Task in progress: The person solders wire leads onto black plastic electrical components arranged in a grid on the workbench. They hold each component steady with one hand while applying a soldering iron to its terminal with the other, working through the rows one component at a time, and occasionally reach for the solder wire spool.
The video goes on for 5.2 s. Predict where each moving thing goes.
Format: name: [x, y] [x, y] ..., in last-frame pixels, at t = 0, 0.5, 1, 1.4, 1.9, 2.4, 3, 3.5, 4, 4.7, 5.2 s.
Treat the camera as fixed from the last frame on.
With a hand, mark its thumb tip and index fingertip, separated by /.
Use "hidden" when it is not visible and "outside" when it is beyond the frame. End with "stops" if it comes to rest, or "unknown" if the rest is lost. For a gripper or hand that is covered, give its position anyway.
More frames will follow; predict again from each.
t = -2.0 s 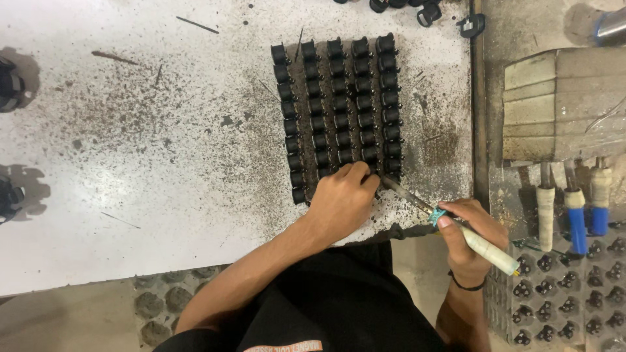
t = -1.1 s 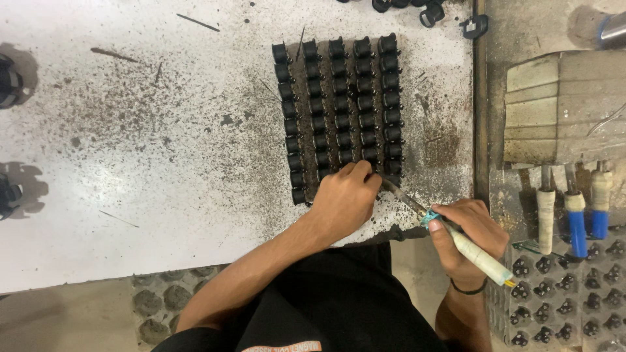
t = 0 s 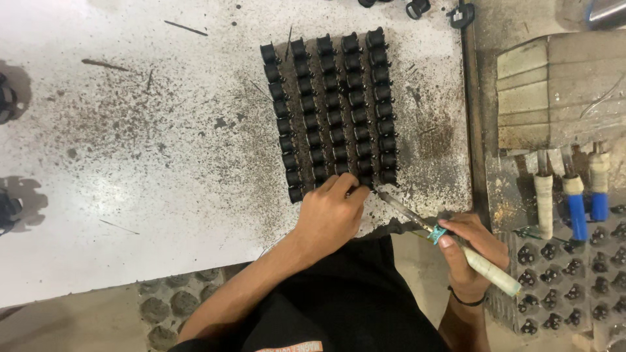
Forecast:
soldering iron with teal collar: [449, 242] [442, 239] [439, 239] [467, 240] [543, 231] [530, 193] stops
soldering iron with cream taped handle: [544, 192] [544, 192] [544, 192] [544, 192] [544, 192] [544, 192] [504, 244] [409, 182] [427, 244] [418, 249] [433, 239]
left hand: [357, 203]/[363, 194] [360, 207]/[364, 200] [364, 205]/[367, 198] [352, 204]/[364, 187] [399, 223]/[423, 216] [395, 246]/[411, 239] [424, 254]/[432, 249] [409, 210]/[416, 205] [330, 209]/[349, 185] [341, 219]/[351, 202] [325, 209]/[336, 189]
right hand: [443, 236]/[445, 220] [434, 231]/[439, 218] [427, 226]/[434, 216] [458, 227]/[458, 217] [555, 243]/[535, 223] [515, 206]/[525, 199] [496, 254]/[502, 250] [367, 253]/[381, 228] [431, 255]/[433, 230] [423, 255]/[427, 236] [449, 243]/[443, 228]

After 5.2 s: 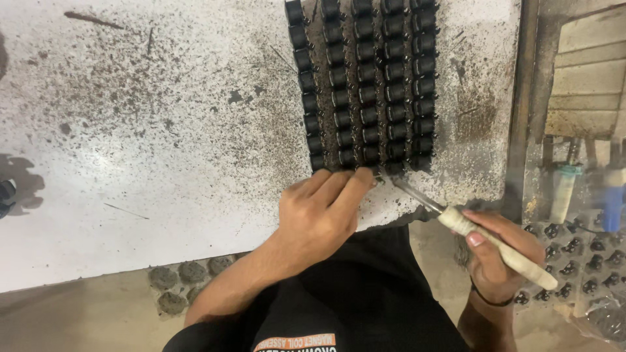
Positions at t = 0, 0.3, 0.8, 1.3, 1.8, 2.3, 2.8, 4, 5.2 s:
soldering iron with cream taped handle: [469, 231] [459, 223] [456, 219] [464, 219] [466, 200] [455, 202] [468, 176] [468, 151] [455, 140]
thin solder wire: [379, 178] [379, 165] [383, 167] [382, 156] [382, 145] hidden hidden hidden hidden
left hand: [349, 192]/[363, 173] [359, 182]/[372, 157] [362, 184]/[372, 165] [361, 181]/[373, 160] [357, 163]/[370, 141] [368, 162]/[375, 148] [356, 133]/[373, 106] [358, 111]/[373, 86] [364, 115]/[370, 99]
right hand: [478, 232]/[470, 214] [463, 227]/[463, 205] [459, 220]/[460, 200] [456, 213]/[463, 194] [472, 199]/[469, 180] [441, 194]/[449, 178] [474, 171]/[470, 160] [471, 145]/[468, 135] [447, 133]/[453, 117]

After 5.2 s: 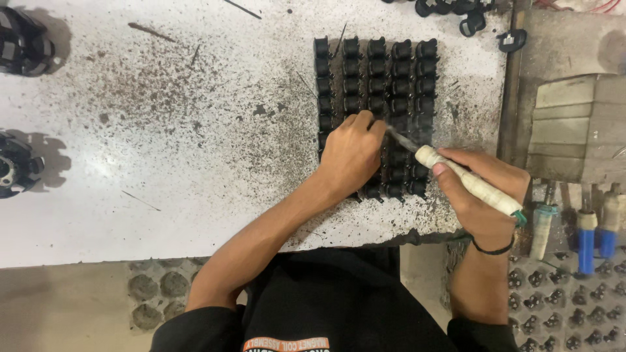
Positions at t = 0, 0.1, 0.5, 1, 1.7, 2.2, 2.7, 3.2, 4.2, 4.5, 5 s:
soldering iron with cream taped handle: [449, 170] [460, 170] [459, 163] [453, 157] [465, 149] [458, 139] [454, 129] [464, 123] [458, 109] [458, 104] [468, 106]
thin solder wire: hidden hidden [285, 225] [276, 234] [277, 229] [262, 236] [263, 237] [272, 220] [262, 237] [263, 237] [290, 216]
left hand: [369, 145]/[376, 131] [363, 145]/[369, 136] [380, 77]/[391, 69] [364, 125]/[374, 115] [392, 51]/[406, 40] [362, 101]/[372, 94] [371, 105]/[376, 98] outside [368, 80]/[375, 73] [373, 85]/[381, 77] outside
right hand: [441, 166]/[447, 152] [455, 162]/[456, 154] [464, 159]/[461, 151] [449, 151]/[451, 144] [467, 140]/[465, 130] [460, 135]/[459, 126] [446, 122]/[453, 112] [469, 120]/[467, 111] [460, 106]/[460, 94] [452, 101]/[455, 89] [467, 101]/[468, 91]

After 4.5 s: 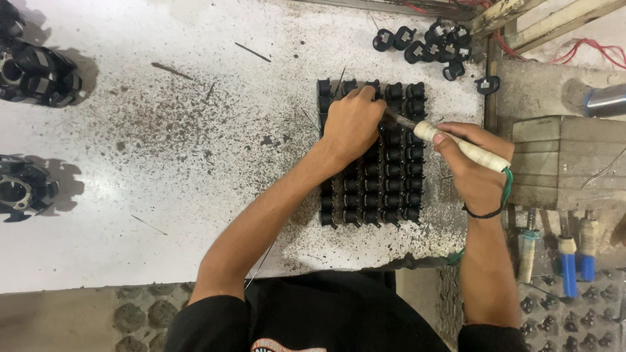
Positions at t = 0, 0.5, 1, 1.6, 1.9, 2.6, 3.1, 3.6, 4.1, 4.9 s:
soldering iron with cream taped handle: [443, 140] [452, 141] [445, 125] [444, 117] [443, 113] [429, 122] [424, 115] [421, 112] [429, 127] [422, 131]
thin solder wire: [261, 262] [292, 241] [268, 253] [268, 257] [271, 252] [260, 256] [261, 262] [262, 261] hidden hidden
left hand: [367, 120]/[374, 113] [398, 51]/[412, 35] [360, 101]/[367, 96] [369, 108]/[372, 100] [368, 101]/[373, 94] [337, 88]/[339, 90] [345, 97]/[352, 92] [345, 81]/[346, 79] [334, 113]/[343, 97] [343, 115]/[353, 105]
right hand: [438, 137]/[440, 127] [451, 137]/[452, 128] [448, 125]/[446, 115] [441, 115]/[442, 107] [441, 110]/[441, 103] [430, 119]/[429, 110] [423, 112]/[421, 103] [417, 109]/[418, 100] [430, 123]/[429, 114] [418, 128]/[420, 117]

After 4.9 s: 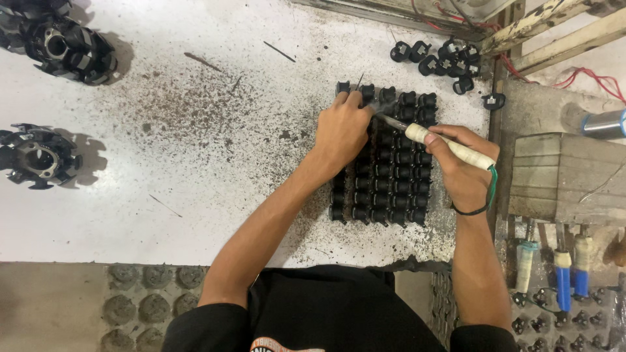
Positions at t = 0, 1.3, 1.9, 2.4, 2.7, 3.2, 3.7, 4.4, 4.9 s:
soldering iron with cream taped handle: [432, 141] [432, 163] [428, 154] [433, 178] [430, 178] [428, 176] [431, 174] [429, 198] [425, 193]
left hand: [356, 122]/[366, 114] [355, 135]/[359, 130] [361, 134]/[368, 124] [353, 147]/[359, 138] [354, 152]/[359, 146] [356, 151]/[359, 147] [358, 147]/[360, 141] [351, 170]/[361, 160] [356, 171]/[363, 159]
right hand: [429, 137]/[431, 128] [433, 161]/[433, 152] [423, 150]/[427, 142] [435, 177]/[436, 167] [432, 176]/[434, 166] [426, 171]/[431, 162] [430, 171]/[433, 163] [431, 196]/[431, 186] [421, 187]/[426, 179]

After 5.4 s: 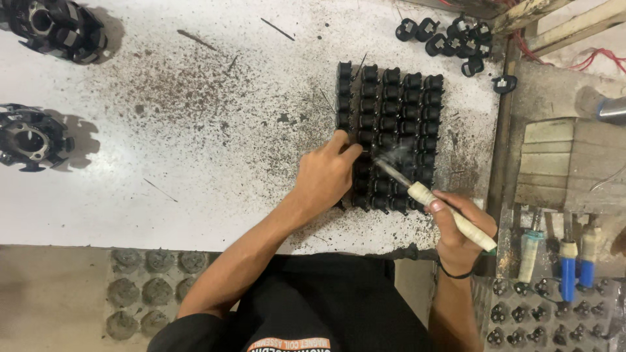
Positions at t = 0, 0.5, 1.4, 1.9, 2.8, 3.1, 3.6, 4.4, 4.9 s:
soldering iron with cream taped handle: [432, 203] [429, 204] [428, 228] [421, 224] [424, 243] [423, 244] [412, 243] [418, 262] [414, 262]
thin solder wire: [367, 152] [366, 160] [364, 176] [362, 181] [359, 189] hidden hidden [361, 210] hidden
left hand: [348, 159]/[357, 149] [355, 174]/[362, 165] [349, 184]/[356, 173] [355, 192]/[359, 182] [346, 196]/[352, 188] [351, 202]/[357, 194] [356, 204]/[360, 196] [348, 215]/[353, 208] [351, 219]/[357, 212]
right hand: [437, 201]/[438, 192] [430, 200]/[436, 190] [433, 227]/[434, 217] [422, 222]/[429, 212] [431, 242]/[432, 232] [425, 240]/[429, 231] [408, 238]/[416, 230] [421, 261]/[426, 252] [413, 261]/[419, 253]

